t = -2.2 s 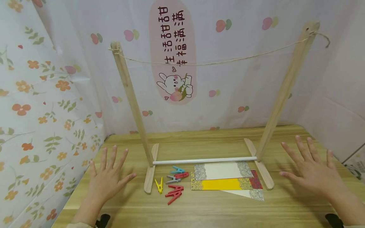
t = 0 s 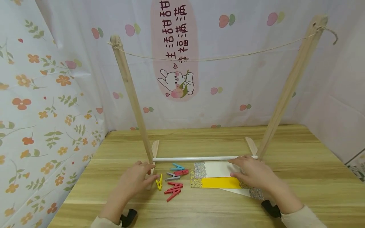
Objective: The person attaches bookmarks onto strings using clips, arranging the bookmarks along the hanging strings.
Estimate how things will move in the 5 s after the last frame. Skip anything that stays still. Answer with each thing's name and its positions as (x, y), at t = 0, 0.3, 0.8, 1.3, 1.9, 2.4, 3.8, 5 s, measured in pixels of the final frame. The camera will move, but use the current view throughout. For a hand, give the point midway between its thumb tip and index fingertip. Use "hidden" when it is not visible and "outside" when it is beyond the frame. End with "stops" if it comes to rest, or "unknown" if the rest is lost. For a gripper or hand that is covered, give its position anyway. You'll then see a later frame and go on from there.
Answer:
cream bookmark with patterned ends: (221, 169) (221, 169) (221, 169) (221, 172) (221, 175) (222, 176) (226, 176) (233, 156)
yellow clip: (159, 182) (159, 182) (160, 182) (162, 177) (164, 177) (163, 176) (165, 167) (177, 142)
left hand: (159, 172) (162, 176) (164, 177) (165, 182) (164, 183) (166, 180) (168, 167) (181, 142)
right hand: (232, 169) (227, 170) (226, 174) (227, 176) (227, 178) (228, 180) (227, 172) (239, 154)

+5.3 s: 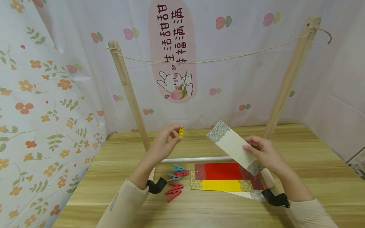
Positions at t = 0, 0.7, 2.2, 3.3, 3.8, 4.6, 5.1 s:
cream bookmark with patterned ends: (236, 148) (252, 129) (278, 93) (282, 84) stops
yellow clip: (181, 132) (200, 111) (250, 58) (280, 31) (290, 27) (293, 37) (291, 40)
left hand: (185, 133) (205, 111) (258, 56) (286, 25) (297, 21) (300, 29) (298, 32)
right hand: (244, 146) (262, 130) (289, 98) (293, 86) stops

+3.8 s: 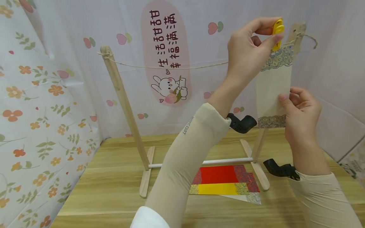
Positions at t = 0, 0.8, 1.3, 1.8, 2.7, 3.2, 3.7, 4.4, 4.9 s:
yellow clip: (278, 34) (281, 43) (280, 45) (280, 46) (278, 50) stops
left hand: (284, 28) (287, 36) (285, 39) (288, 38) (274, 42) (267, 58) (251, 86) (200, 116) (173, 135)
right hand: (284, 89) (283, 89) (282, 90) (282, 92) (288, 98) (298, 101) (285, 111) (255, 126) (238, 135)

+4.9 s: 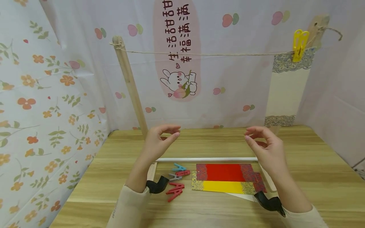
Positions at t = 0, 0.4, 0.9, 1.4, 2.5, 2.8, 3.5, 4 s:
left hand: (182, 131) (176, 146) (176, 159) (179, 168) (179, 177) (178, 175) (182, 172) (183, 171)
right hand: (249, 134) (236, 141) (227, 153) (225, 165) (227, 176) (228, 181) (231, 183) (231, 182)

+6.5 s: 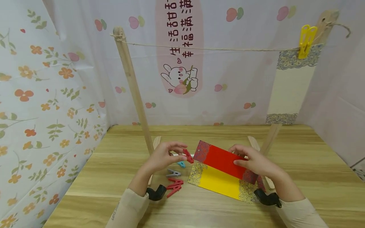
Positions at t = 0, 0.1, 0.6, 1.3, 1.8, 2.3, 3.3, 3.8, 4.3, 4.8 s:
red bookmark with patterned ends: (225, 161) (227, 160) (230, 155) (236, 146) (239, 134) (244, 125) (257, 103) (261, 98) (262, 94) (263, 93)
red clip: (188, 156) (190, 154) (190, 145) (198, 125) (202, 109) (207, 93) (227, 61) (239, 45) (252, 37) (263, 41)
left hand: (189, 153) (191, 153) (193, 143) (201, 123) (206, 105) (211, 90) (232, 57) (245, 40) (258, 30) (270, 33)
right hand: (233, 160) (234, 159) (238, 153) (247, 147) (250, 138) (255, 131) (264, 111) (269, 105) (270, 101) (271, 99)

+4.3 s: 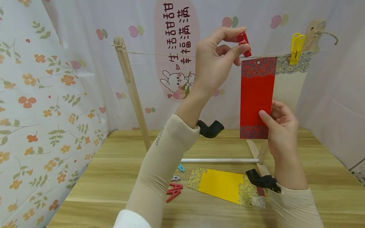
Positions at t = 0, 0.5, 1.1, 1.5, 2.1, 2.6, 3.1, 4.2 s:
red clip: (245, 44) (255, 48) (256, 49) (257, 52) (258, 53) (260, 56) (262, 57) (260, 62)
left hand: (250, 38) (261, 41) (262, 41) (264, 43) (265, 44) (267, 48) (269, 49) (261, 53)
right hand: (264, 105) (266, 103) (266, 104) (265, 104) (265, 105) (265, 104) (266, 103) (275, 113)

